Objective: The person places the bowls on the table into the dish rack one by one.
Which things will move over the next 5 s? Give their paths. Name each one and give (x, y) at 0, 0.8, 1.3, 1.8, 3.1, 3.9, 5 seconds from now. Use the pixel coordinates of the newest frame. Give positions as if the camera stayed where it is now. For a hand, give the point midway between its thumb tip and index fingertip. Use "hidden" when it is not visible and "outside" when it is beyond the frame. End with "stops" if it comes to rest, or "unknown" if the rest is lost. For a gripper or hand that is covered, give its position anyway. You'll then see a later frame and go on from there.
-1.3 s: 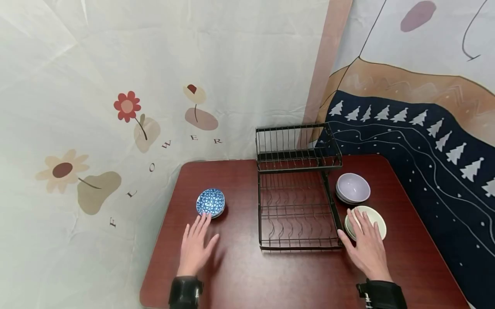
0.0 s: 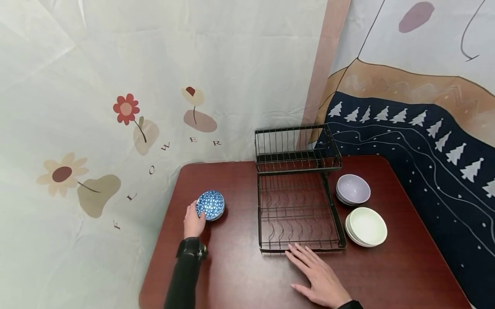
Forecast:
blue and white patterned bowl: (210, 205) (210, 205) (211, 205) (210, 205) (233, 202) (252, 204) (265, 209)
left hand: (200, 207) (197, 206) (198, 206) (197, 206) (219, 200) (240, 202) (253, 205)
right hand: (290, 272) (288, 279) (297, 274) (315, 268) stops

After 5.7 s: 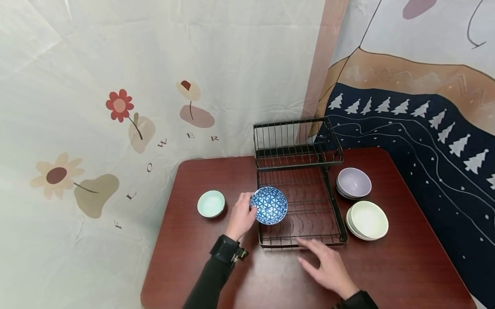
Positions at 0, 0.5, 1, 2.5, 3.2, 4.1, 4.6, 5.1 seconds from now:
blue and white patterned bowl: (269, 205) (273, 208) (278, 209) (287, 208) (299, 203) (303, 197) (305, 184) (307, 177)
left hand: (256, 201) (262, 204) (266, 205) (246, 210) (243, 239) stops
right hand: (300, 250) (291, 199) (288, 200) (300, 200) (311, 198) (312, 186) (305, 180) (306, 173)

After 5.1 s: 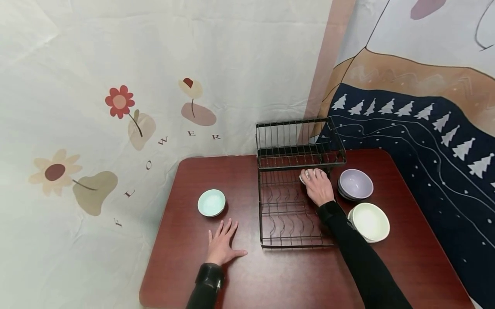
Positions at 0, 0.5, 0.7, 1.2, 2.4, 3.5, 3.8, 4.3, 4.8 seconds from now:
blue and white patterned bowl: (309, 178) (308, 177) (308, 176) (308, 173) (308, 167) (307, 163) stops

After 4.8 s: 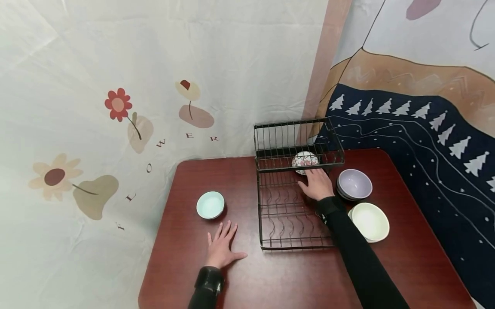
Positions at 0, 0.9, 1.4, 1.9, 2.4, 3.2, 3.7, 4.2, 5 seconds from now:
mint green bowl: (210, 205) (210, 205) (210, 205) (210, 205) (210, 205) (210, 205) (211, 205) (222, 199) (268, 202)
right hand: (304, 175) (322, 217) (335, 239) (341, 248) (337, 253) stops

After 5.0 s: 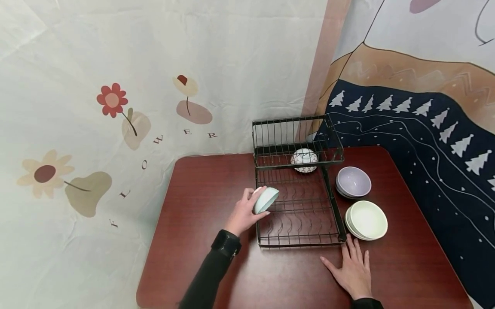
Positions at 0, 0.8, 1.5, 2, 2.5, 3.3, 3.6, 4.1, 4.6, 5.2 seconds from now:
mint green bowl: (266, 200) (275, 202) (277, 205) (275, 205) (273, 205) (273, 201) (272, 194) (271, 179) (270, 168) (269, 166)
left hand: (269, 201) (277, 206) (281, 210) (277, 208) (278, 209) (278, 208) (279, 201) (277, 189) (276, 182) (275, 182)

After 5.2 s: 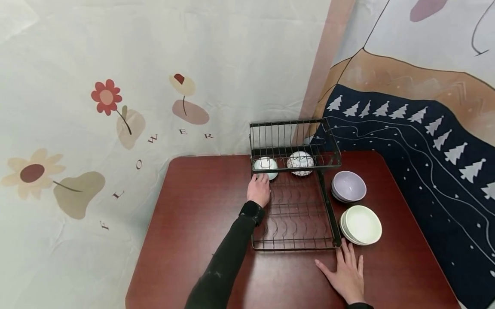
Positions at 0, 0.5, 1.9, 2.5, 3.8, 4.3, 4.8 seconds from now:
left hand: (271, 185) (274, 187) (219, 239) stops

